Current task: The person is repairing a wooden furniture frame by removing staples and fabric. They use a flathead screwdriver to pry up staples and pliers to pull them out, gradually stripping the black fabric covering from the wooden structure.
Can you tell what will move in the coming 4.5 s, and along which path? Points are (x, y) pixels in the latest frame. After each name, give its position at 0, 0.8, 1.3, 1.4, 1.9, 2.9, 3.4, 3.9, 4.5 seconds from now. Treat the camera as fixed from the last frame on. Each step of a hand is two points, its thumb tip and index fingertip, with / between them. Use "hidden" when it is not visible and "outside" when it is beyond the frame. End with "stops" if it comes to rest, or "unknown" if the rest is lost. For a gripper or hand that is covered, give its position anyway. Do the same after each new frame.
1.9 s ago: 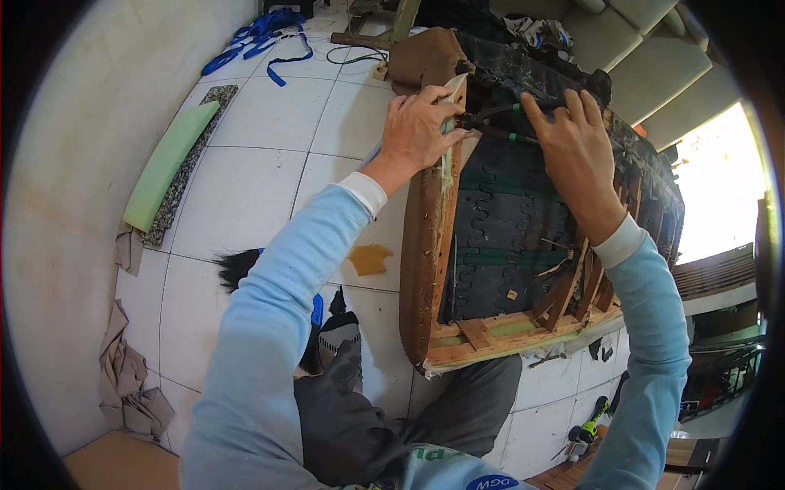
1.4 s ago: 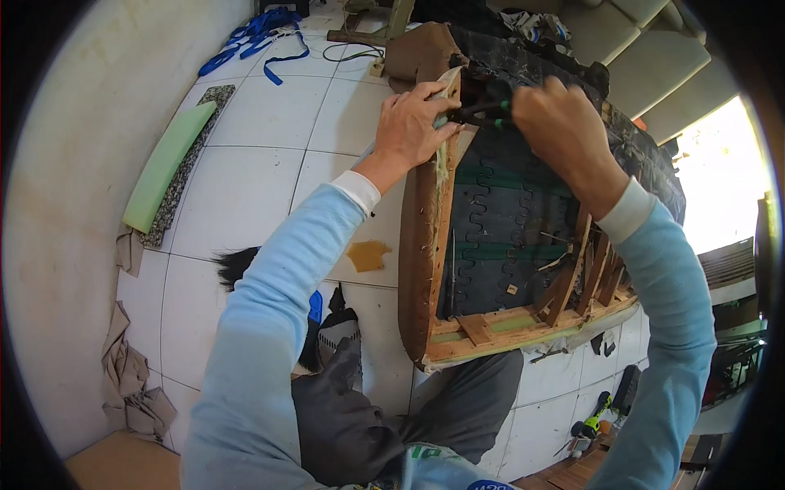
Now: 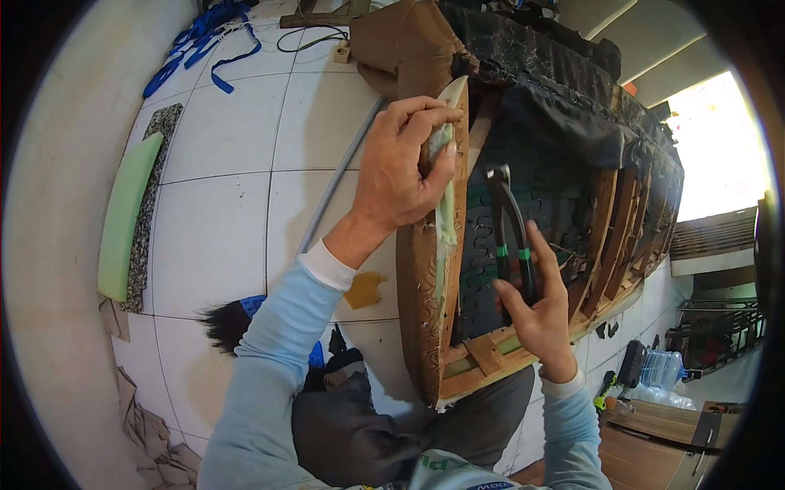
black pincer pliers with green bands: (509, 227) (531, 216) (524, 244) (531, 281) (525, 355) (538, 184) (517, 167) (460, 173) (478, 166)
brown upholstery cover: (421, 239) (419, 251) (405, 247) (406, 249) (405, 248) (418, 247) stops
left hand: (444, 146)/(454, 114) (428, 134)/(451, 104) (418, 144)/(452, 119) (414, 145)/(450, 122) (419, 133)/(424, 112) (428, 138)/(437, 120) (480, 158)/(453, 107) (474, 155)/(453, 112) (469, 152)/(465, 118)
right hand: (501, 282)/(522, 234) (494, 251)/(525, 210) (501, 286)/(535, 231) (510, 319)/(545, 270) (506, 384)/(536, 348) (574, 197)/(551, 156) (562, 156)/(552, 136) (524, 141)/(529, 134) (523, 145)/(529, 137)

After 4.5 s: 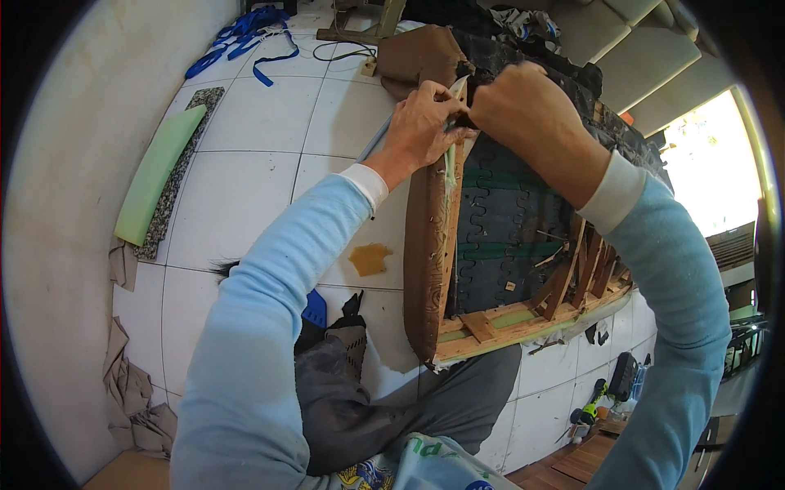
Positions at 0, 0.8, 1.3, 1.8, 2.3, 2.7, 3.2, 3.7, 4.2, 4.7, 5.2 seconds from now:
black pincer pliers with green bands: (466, 118) (502, 233) stops
flathead screwdriver with black handle: hidden (452, 274) (482, 229) (455, 189) (454, 186) (442, 177) (422, 156) (511, 240) (496, 231) (462, 241) (463, 262)
brown upholstery cover: (426, 211) (424, 203) (422, 206) (422, 196) (423, 188) (423, 169) (429, 202) stops
left hand: (464, 134)/(462, 109) (455, 134)/(451, 110) (444, 131)/(449, 104) (455, 147)/(451, 107) (456, 148)/(453, 107) (456, 143)/(450, 106) (461, 145)/(457, 109) (454, 136)/(459, 120) (447, 128)/(449, 113) (429, 138)/(445, 130) (434, 132)/(452, 109)
right hand: (499, 116)/(503, 112) (442, 307)/(455, 297) (461, 257)/(451, 246) (443, 207)/(426, 203) (451, 201)/(417, 205) (436, 189)/(413, 196) (425, 166)/(383, 173) (491, 253)/(485, 265) (475, 251)/(471, 254) (457, 264)/(462, 256) (457, 286)/(463, 277)

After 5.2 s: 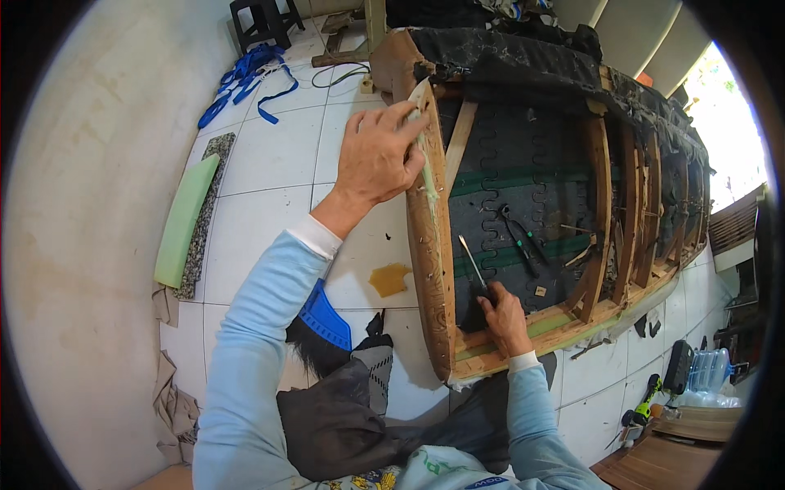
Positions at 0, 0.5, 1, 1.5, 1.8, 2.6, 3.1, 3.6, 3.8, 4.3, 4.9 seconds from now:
flathead screwdriver with black handle: (478, 274) (487, 276) (489, 276) (490, 283) (491, 291) (485, 182) (458, 155) (461, 148) (457, 147) (476, 139) (455, 135)
brown upholstery cover: (423, 220) (424, 212) (424, 207) (427, 206) (425, 204) stops
left hand: (415, 145)/(426, 117) (429, 95)/(409, 88) (432, 72)/(412, 67) (434, 75)/(412, 79) (413, 65)/(409, 78) (419, 63)/(406, 60) (413, 96)/(398, 104) (429, 100)/(412, 108) (428, 102)/(414, 108) (432, 103)/(420, 108) (426, 100)/(415, 107)
right hand: (483, 298)/(489, 287) (494, 296)/(498, 288) (498, 297)/(504, 290) (494, 301)/(502, 297) (497, 309)/(503, 304) (491, 210)/(498, 187) (467, 178)/(466, 160) (468, 167)/(465, 148) (466, 165)/(462, 147) (484, 156)/(476, 135) (463, 150)/(459, 131)

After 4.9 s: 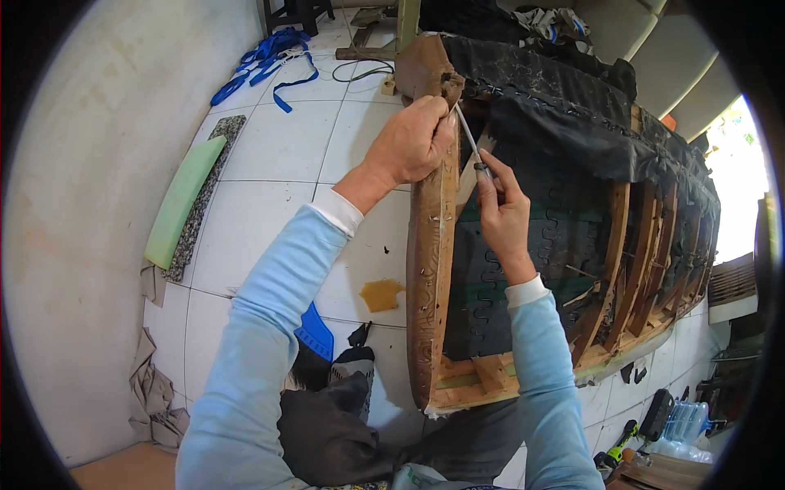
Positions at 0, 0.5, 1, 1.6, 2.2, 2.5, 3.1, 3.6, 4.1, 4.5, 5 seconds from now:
flathead screwdriver with black handle: (477, 158) (493, 165) (502, 152) (360, 131) (476, 169) (487, 161) (496, 144) (445, 158) (466, 167) (478, 181) (470, 180)
brown upholstery cover: (428, 230) (426, 227) (422, 227) (431, 277) (432, 228) (430, 229) (434, 223) (419, 229) (431, 227) stops
left hand: (454, 117)/(439, 123) (452, 120)/(438, 123) (455, 122)/(440, 123) (433, 130)/(439, 116) (463, 103)/(440, 106) (460, 107)/(443, 113) (453, 108)/(435, 123) (439, 109)/(436, 119) (441, 107)/(430, 111) (446, 99)/(426, 107) (443, 91)/(433, 110)
right hand: (483, 177)/(482, 155) (495, 181)/(489, 162) (506, 164)/(500, 145) (380, 96)/(385, 99) (473, 187)/(476, 161) (485, 177)/(482, 151) (501, 167)/(498, 141) (436, 138)/(430, 119) (450, 182)/(464, 157) (484, 211)/(485, 182) (473, 205)/(471, 176)

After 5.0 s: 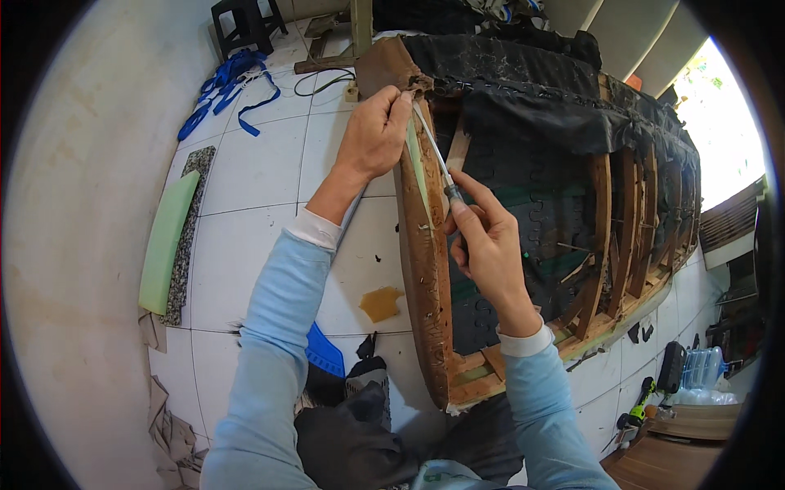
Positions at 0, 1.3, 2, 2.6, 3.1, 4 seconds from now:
flathead screwdriver with black handle: (449, 180) (390, 181) (424, 181) (451, 182) (436, 168) (436, 168)
brown upholstery cover: (421, 233) (387, 80) (406, 219) (403, 231) stops
left hand: (407, 94)/(399, 115) (422, 107)/(404, 114) (401, 105)/(398, 119) (411, 88)/(411, 78) (409, 83)/(405, 78) (406, 83)/(401, 80)
right hand: (456, 205)/(448, 176) (383, 200)/(400, 176) (515, 74)/(496, 44) (450, 207)/(458, 178) (434, 195)/(444, 162) (434, 197)/(444, 165)

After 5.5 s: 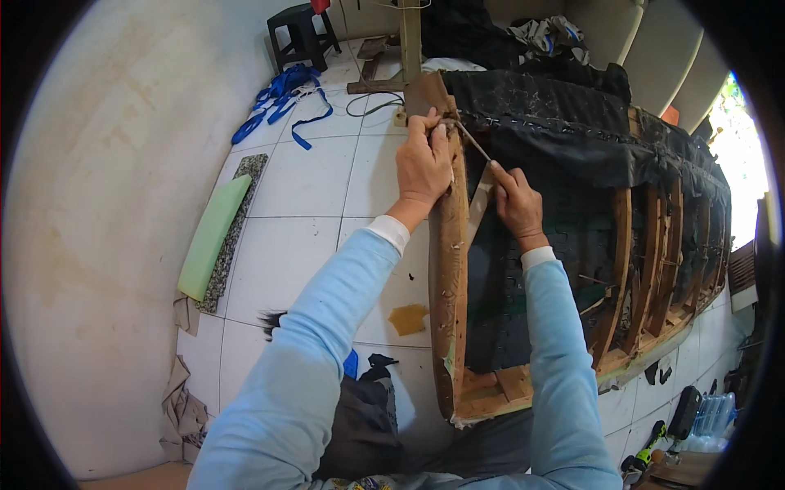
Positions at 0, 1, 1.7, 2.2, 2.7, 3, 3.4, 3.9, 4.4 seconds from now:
flathead screwdriver with black handle: (487, 158) (489, 173) (477, 170) (480, 162) (483, 179) (488, 189) (513, 259) (500, 338) (494, 337)
brown upholstery cover: (448, 245) (444, 248) (440, 246) (446, 244) (440, 244) (410, 217) (418, 225) (398, 218) (419, 257)
left hand: (441, 127)/(433, 125) (442, 129)/(432, 130) (435, 126)/(425, 128) (437, 125)/(429, 127) (449, 123)/(435, 128) (370, 127)/(388, 139) (388, 146)/(393, 157) (384, 111)/(383, 119) (455, 119)/(444, 100)
right hand: (497, 187)/(489, 162) (494, 187)/(491, 177) (485, 192)/(484, 178) (485, 179)/(484, 164) (492, 200)/(489, 184) (493, 207)/(491, 190) (509, 278)/(514, 260) (497, 354)/(506, 338) (492, 359)/(500, 342)

